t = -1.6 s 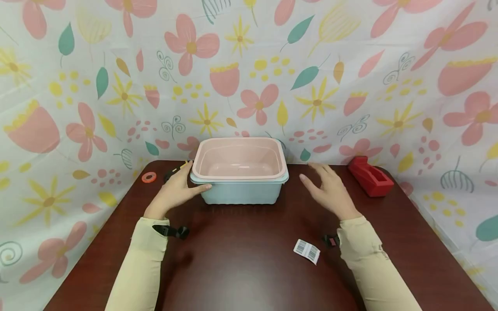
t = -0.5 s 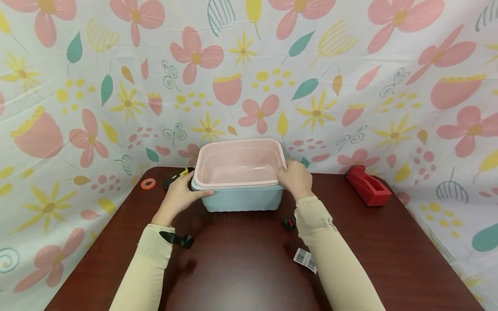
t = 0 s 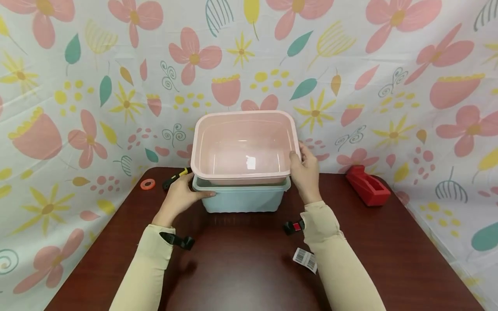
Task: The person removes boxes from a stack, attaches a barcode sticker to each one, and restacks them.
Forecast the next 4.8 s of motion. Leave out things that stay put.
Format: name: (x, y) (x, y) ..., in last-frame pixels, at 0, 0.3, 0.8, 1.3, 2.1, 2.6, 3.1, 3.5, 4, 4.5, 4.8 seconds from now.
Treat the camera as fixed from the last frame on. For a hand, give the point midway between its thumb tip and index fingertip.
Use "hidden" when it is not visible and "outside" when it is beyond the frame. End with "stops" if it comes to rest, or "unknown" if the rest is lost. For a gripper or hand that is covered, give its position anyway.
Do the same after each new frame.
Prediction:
pink plastic tub: (244, 148) (267, 144) (329, 149) (338, 168) (333, 183) stops
white sticker backing sheet: (305, 259) (305, 259) (305, 259) (305, 259) (305, 259) (305, 259) (305, 259) (305, 259) (295, 252) (264, 234) (266, 238)
barcode sticker: (300, 256) (300, 256) (300, 256) (300, 256) (300, 256) (300, 256) (300, 256) (300, 256) (289, 253) (259, 237) (263, 241)
barcode sticker: (311, 263) (311, 263) (311, 263) (311, 263) (311, 263) (311, 263) (311, 263) (311, 263) (302, 251) (269, 229) (270, 231)
left hand: (217, 182) (217, 182) (217, 183) (211, 183) (208, 181) (208, 181) (264, 216) (313, 255) (300, 250) (271, 234) (271, 233)
right hand: (301, 146) (326, 149) (386, 160) (393, 171) (384, 182) (388, 181) (358, 178) (310, 214) (298, 228) (272, 232) (273, 234)

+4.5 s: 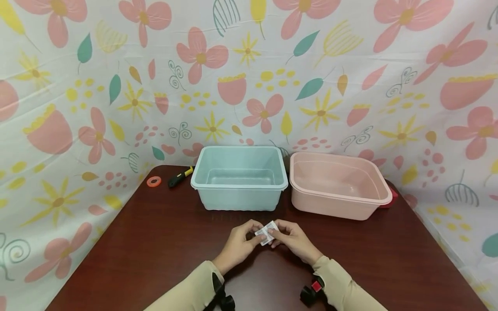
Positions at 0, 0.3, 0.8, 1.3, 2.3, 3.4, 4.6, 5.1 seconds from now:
white sticker backing sheet: (267, 233) (269, 237) (271, 236) (272, 237) (273, 239) (275, 234) (280, 228) (277, 237)
barcode sticker: (262, 237) (266, 240) (269, 241) (270, 241) (270, 244) (271, 241) (271, 236) (266, 229)
barcode sticker: (272, 229) (274, 230) (275, 229) (275, 230) (274, 232) (278, 228) (286, 226) (283, 234)
right hand: (276, 232) (277, 233) (279, 233) (278, 235) (277, 238) (280, 231) (288, 224) (286, 229)

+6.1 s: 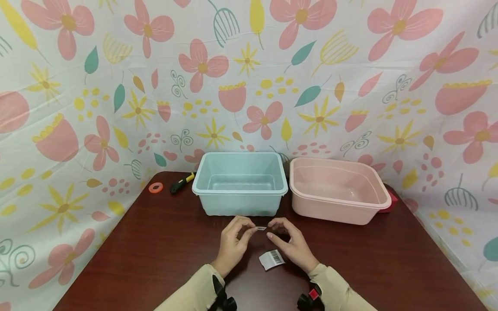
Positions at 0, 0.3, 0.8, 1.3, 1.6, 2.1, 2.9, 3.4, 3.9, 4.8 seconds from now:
barcode sticker: (261, 228) (259, 227) (255, 219) (244, 208) (242, 204) stops
left hand: (264, 228) (264, 229) (258, 221) (248, 207) (246, 204) (246, 202) (246, 201) (246, 202) (245, 203) (243, 205)
right hand: (276, 230) (274, 226) (266, 220) (256, 209) (254, 205) (254, 203) (254, 204) (255, 203) (255, 205) (260, 207)

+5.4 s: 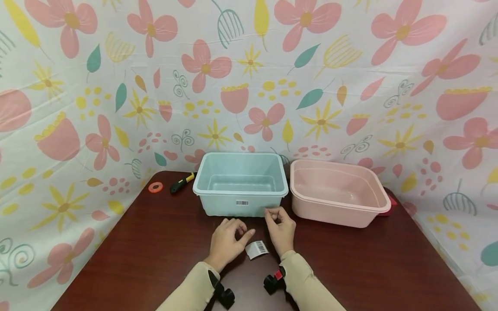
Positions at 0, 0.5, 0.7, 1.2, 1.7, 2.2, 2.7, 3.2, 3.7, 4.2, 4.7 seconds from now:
white sticker backing sheet: (257, 250) (257, 249) (258, 249) (259, 246) (260, 247) (260, 247) (263, 248) (265, 248) (263, 254) (264, 258) (263, 258)
left hand: (258, 232) (265, 252) (266, 254) (269, 251) (271, 250) (272, 251) (273, 250) (272, 249) (274, 253) stops
right hand: (273, 211) (285, 221) (285, 229) (276, 243) (274, 250) (275, 250) (276, 249) (279, 247) (275, 252) stops

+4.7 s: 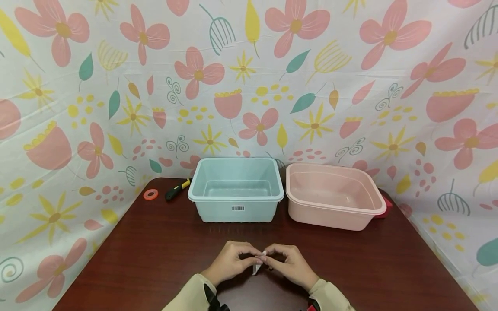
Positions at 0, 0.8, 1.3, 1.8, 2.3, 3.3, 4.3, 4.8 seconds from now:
white sticker backing sheet: (258, 263) (258, 258) (259, 252) (256, 245) (256, 246) (259, 244) (258, 244) (253, 239)
barcode sticker: (262, 257) (261, 254) (261, 258) (260, 252) (261, 252) (267, 246) (273, 238) (281, 231)
left hand: (271, 259) (269, 254) (268, 250) (265, 248) (265, 248) (264, 246) (262, 245) (259, 240)
right hand: (270, 258) (272, 256) (270, 253) (269, 253) (271, 252) (279, 245) (286, 240) (296, 233)

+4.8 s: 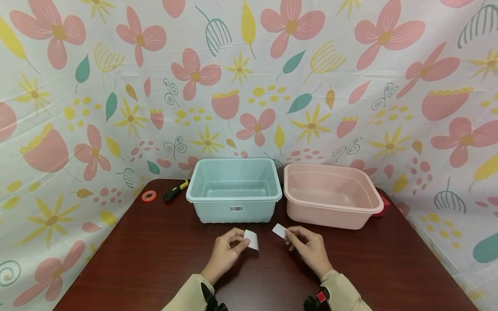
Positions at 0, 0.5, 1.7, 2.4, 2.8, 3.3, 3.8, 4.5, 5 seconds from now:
white sticker backing sheet: (251, 239) (246, 240) (240, 238) stops
barcode sticker: (279, 231) (285, 228) (294, 233) (307, 245) (317, 238) (323, 229) (329, 223) stops
left hand: (257, 240) (253, 234) (251, 230) (306, 242) (323, 236) (328, 225) (332, 220) stops
right hand: (294, 233) (299, 230) (310, 232) (320, 245) (330, 240) (337, 232) (342, 226) (345, 221) (345, 220)

